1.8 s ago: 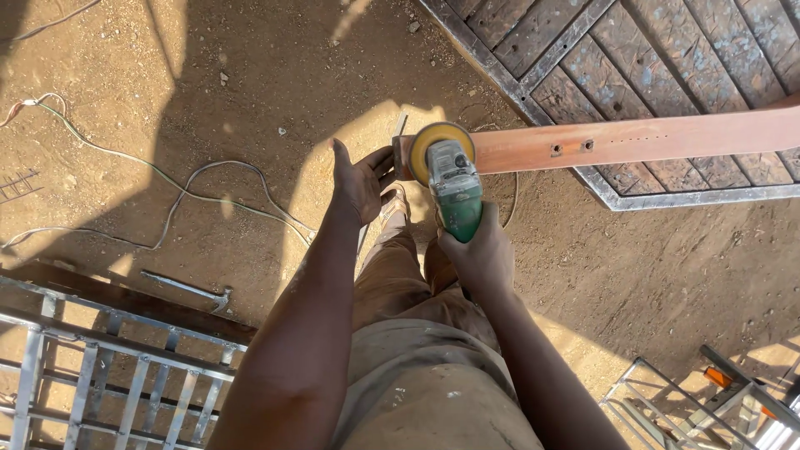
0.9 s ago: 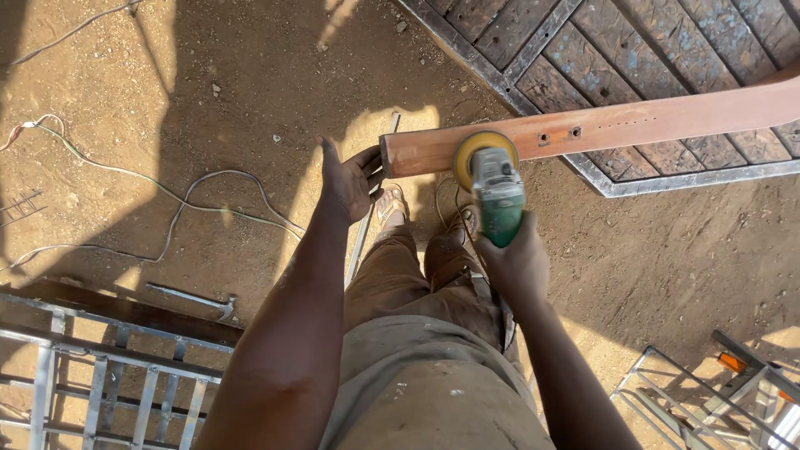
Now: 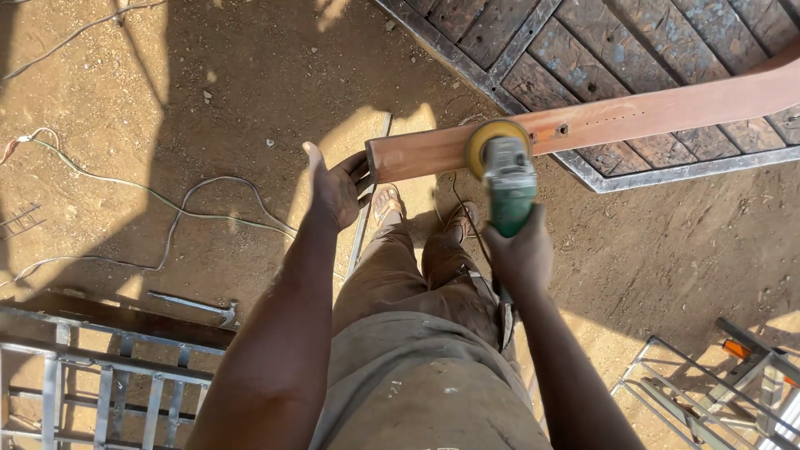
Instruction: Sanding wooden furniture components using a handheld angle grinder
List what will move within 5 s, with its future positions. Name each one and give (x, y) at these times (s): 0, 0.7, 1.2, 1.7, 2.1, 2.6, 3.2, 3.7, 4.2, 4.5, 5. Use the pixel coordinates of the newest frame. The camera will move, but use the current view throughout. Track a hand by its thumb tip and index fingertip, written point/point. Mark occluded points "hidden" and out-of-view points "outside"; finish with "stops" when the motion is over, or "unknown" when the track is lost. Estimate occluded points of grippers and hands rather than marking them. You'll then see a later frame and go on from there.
green angle grinder with yellow sanding disc: (510, 200) (449, 193) (597, 174) (493, 173) (599, 177) (460, 195) (495, 195) (429, 211) (566, 188) (451, 204) (424, 209)
left hand: (305, 149)/(370, 152) (339, 160)/(375, 159) (351, 162)/(375, 159) (343, 162)/(375, 161) (335, 154)/(369, 156) (308, 147)/(366, 158) (307, 149)/(364, 163) (305, 158)/(360, 168) (307, 147)/(360, 164) (303, 153)/(361, 164) (303, 156)/(364, 166)
right hand: (486, 228)/(521, 211) (448, 229)/(477, 201) (560, 195)/(600, 185) (478, 210)/(512, 187) (563, 197)/(601, 190) (448, 231)/(480, 206) (474, 223)/(511, 206) (428, 243)/(457, 217) (534, 207)/(574, 201) (439, 235)/(475, 214) (426, 243)/(453, 211)

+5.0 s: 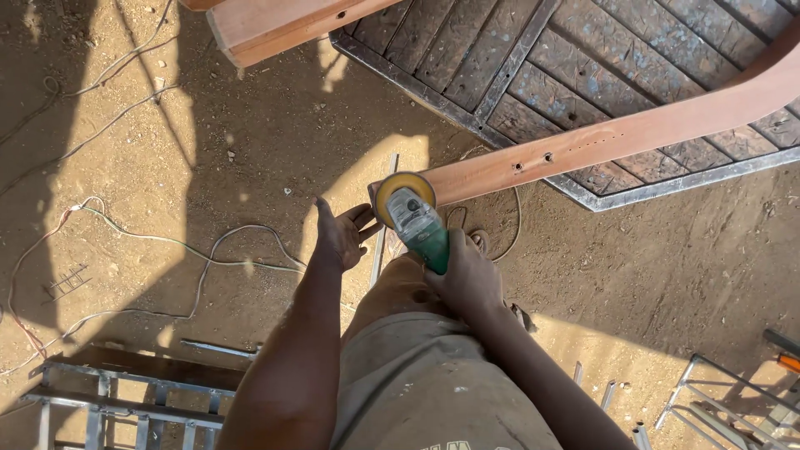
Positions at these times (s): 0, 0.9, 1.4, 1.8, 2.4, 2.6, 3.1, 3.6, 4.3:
green angle grinder with yellow sanding disc: (425, 238) (488, 234) (617, 223) (485, 227) (714, 176) (741, 169) (599, 178) (719, 152) (703, 148)
left hand: (315, 199)/(370, 203) (377, 192)/(375, 198) (385, 189)/(378, 203) (378, 191)/(374, 205) (452, 194)/(407, 183) (477, 189)/(423, 178) (474, 187)/(420, 175) stops
right hand: (429, 268)/(452, 238) (479, 267)/(510, 241) (585, 238)/(625, 231) (487, 258)/(512, 227) (682, 194)/(720, 184) (704, 188)/(743, 178) (600, 212)/(620, 180) (685, 171)/(723, 160) (672, 170)/(712, 153)

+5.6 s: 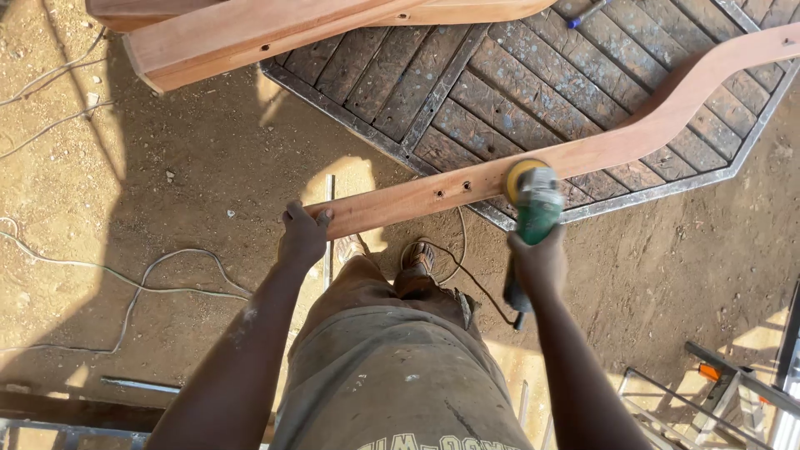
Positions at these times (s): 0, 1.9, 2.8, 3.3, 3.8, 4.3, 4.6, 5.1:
green angle grinder with yellow sanding disc: (536, 221) (467, 212) (603, 199) (599, 212) (553, 215) (616, 204) (639, 189) (570, 198)
right hand: (507, 238)/(544, 233) (461, 241)/(488, 217) (582, 219)/(614, 205) (583, 237)/(611, 215) (547, 245)/(570, 217) (596, 226)/(627, 210) (614, 209)/(649, 199) (565, 223)/(588, 197)

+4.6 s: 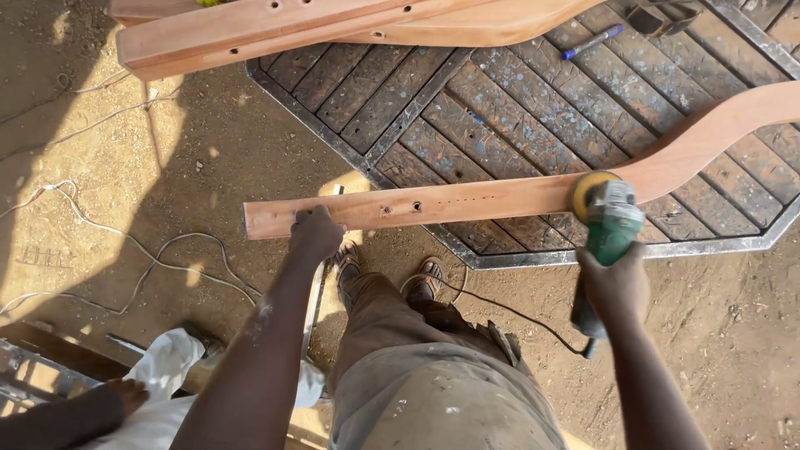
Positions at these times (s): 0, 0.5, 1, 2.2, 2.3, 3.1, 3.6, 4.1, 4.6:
green angle grinder with yellow sanding disc: (609, 238) (519, 233) (614, 222) (431, 215) (407, 229) (497, 226) (258, 213) (461, 272) (429, 274)
left hand: (341, 227)/(325, 221) (344, 226)/(328, 227) (345, 229)/(324, 220) (337, 239)/(330, 244) (328, 254)/(323, 260) (256, 256)/(270, 242) (214, 280)/(229, 274) (224, 240)/(232, 251) (277, 218)/(267, 200)
right hand: (575, 255)/(622, 251) (506, 259)/(543, 236) (583, 237)/(625, 239) (434, 252)/(457, 217) (417, 263)/(435, 220) (469, 244)/(509, 243) (258, 250)/(287, 219) (426, 276)/(456, 291) (396, 288)/(435, 290)

